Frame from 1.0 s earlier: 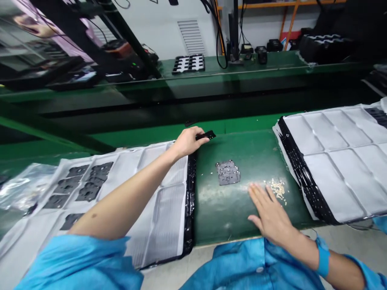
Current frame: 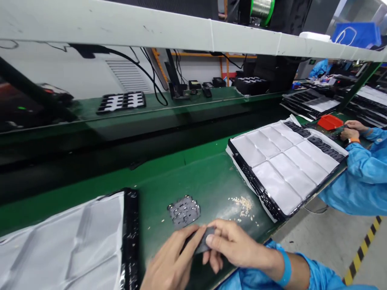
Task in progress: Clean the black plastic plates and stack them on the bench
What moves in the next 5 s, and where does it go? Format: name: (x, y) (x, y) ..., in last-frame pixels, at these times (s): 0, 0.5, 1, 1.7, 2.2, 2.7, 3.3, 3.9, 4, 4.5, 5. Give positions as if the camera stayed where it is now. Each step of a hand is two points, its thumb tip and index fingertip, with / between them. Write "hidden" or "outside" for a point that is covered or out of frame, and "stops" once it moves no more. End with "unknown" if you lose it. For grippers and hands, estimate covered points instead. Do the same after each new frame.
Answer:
black plastic plate: (205, 239) (208, 230) (217, 216) (214, 223) (212, 219) (217, 222) stops
left hand: (190, 250)/(207, 228) (208, 232)/(210, 241) (217, 215)/(217, 225) unknown
right hand: (205, 235)/(197, 236) (215, 225)/(218, 235) (221, 221)/(225, 223) (215, 216)/(217, 219) (218, 217)/(217, 220) (223, 214)/(219, 211) (225, 213)/(220, 224) (225, 215)/(223, 224) (223, 213)/(223, 224) (225, 218)/(222, 221) (224, 211)/(224, 223)

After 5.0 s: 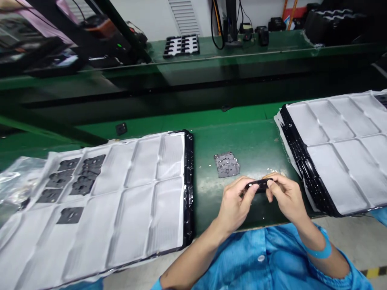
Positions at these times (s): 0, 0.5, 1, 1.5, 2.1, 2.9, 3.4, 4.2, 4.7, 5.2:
black plastic plate: (259, 186) (258, 185) (261, 184) (254, 184) (258, 185) (276, 175) (264, 181) (262, 183) stops
left hand: (257, 184)/(258, 190) (256, 184)/(257, 189) (258, 185)/(260, 189) (251, 177)/(254, 186) (249, 176)/(251, 182) (258, 187)/(262, 189) (257, 175)/(260, 176) (253, 180)/(261, 177) (253, 181)/(263, 179) (252, 179)/(262, 182)
right hand: (267, 180)/(264, 190) (267, 180)/(264, 189) (266, 182)/(262, 187) (264, 185)/(254, 190) (264, 186)/(253, 188) (281, 177)/(279, 190) (270, 184)/(269, 190) (267, 187)/(263, 190) stops

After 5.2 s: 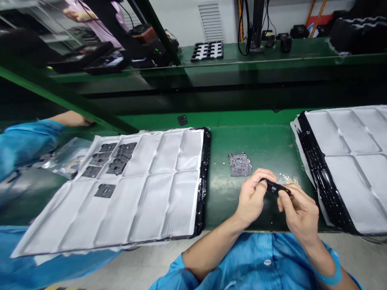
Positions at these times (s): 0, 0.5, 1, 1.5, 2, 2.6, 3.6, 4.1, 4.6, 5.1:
black plastic plate: (275, 188) (282, 184) (281, 184) (275, 186) (273, 188) (271, 189) (273, 192) (273, 193) (274, 195) (271, 197)
left hand: (265, 181)/(275, 185) (261, 183)/(266, 181) (264, 183)/(272, 180) (267, 181)/(274, 181) (268, 181)/(273, 183) (264, 181)/(270, 183) (267, 183)/(270, 185) (267, 185)/(272, 189) (267, 188)/(271, 188) (267, 192)/(267, 193)
right hand: (280, 192)/(274, 194) (287, 187)/(286, 198) (286, 188)/(282, 191) (280, 191)/(277, 195) (278, 189)/(277, 198) (279, 191)/(275, 184) (282, 189)/(276, 191) (283, 190)/(275, 193) (281, 191)/(274, 193) (279, 189)/(274, 194)

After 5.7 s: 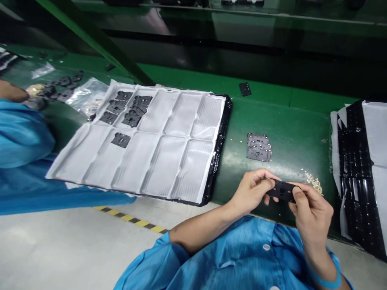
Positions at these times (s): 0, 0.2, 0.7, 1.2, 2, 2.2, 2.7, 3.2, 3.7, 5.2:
black plastic plate: (282, 191) (280, 191) (259, 160) (260, 156) hidden hidden hidden hidden hidden hidden
small bunch of black plastic plates: hidden hidden hidden hidden (344, 174) (385, 201) outside outside outside outside
left hand: (278, 183)/(278, 187) (277, 182)/(278, 184) (251, 158)/(253, 155) (255, 161)/(256, 151) (330, 176)/(338, 160) (351, 201)/(379, 196) outside outside outside outside
right hand: (293, 187)/(286, 191) (292, 188)/(284, 191) (290, 180)/(278, 176) (278, 162)/(274, 155) (344, 176)/(318, 173) outside/(359, 184) outside outside outside outside

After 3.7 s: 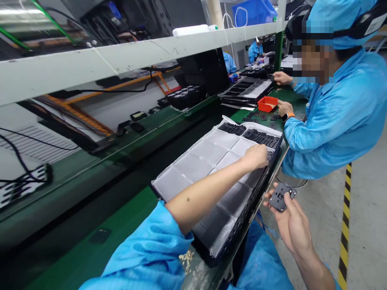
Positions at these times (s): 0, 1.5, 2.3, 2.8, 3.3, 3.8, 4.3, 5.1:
small bunch of black plastic plates: (282, 197) (277, 175) (272, 180) (271, 181) (270, 183) (271, 181) (270, 168) (263, 155)
left hand: (265, 163)/(264, 159) (262, 152)/(258, 153) (261, 157)/(257, 158) (259, 158)/(256, 160) (257, 158)/(258, 155) (259, 154)/(261, 154) (269, 171)/(264, 166) (261, 156)/(255, 155)
right hand: (286, 190)/(276, 186) (275, 171)/(275, 175) (270, 177)/(268, 179) (268, 179)/(266, 178) (266, 181)/(264, 179) (269, 179)/(266, 180) (271, 165)/(265, 169) (269, 178)/(269, 179)

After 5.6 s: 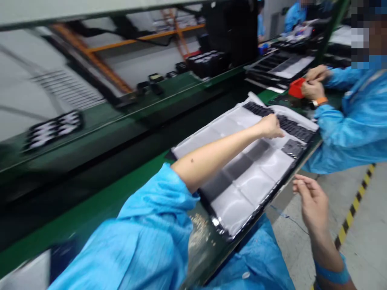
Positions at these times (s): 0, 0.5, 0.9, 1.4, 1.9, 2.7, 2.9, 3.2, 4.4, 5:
stack of black plastic plates: hidden (121, 257) (122, 263) (144, 263) (206, 243) (291, 212) (290, 207) (299, 196) (295, 183) (305, 186)
left hand: (284, 138)/(279, 137) (134, 240)/(134, 220) (128, 275)/(124, 262) (158, 251)/(162, 231) (209, 282)/(220, 232) (282, 153)/(296, 140) (281, 153)/(296, 140) (288, 176)/(301, 154) (283, 193)/(301, 176) (281, 152)/(287, 135)
right hand: (298, 180)/(296, 179) (219, 265)/(218, 261) (138, 283)/(150, 272) (145, 245)/(144, 253) unknown

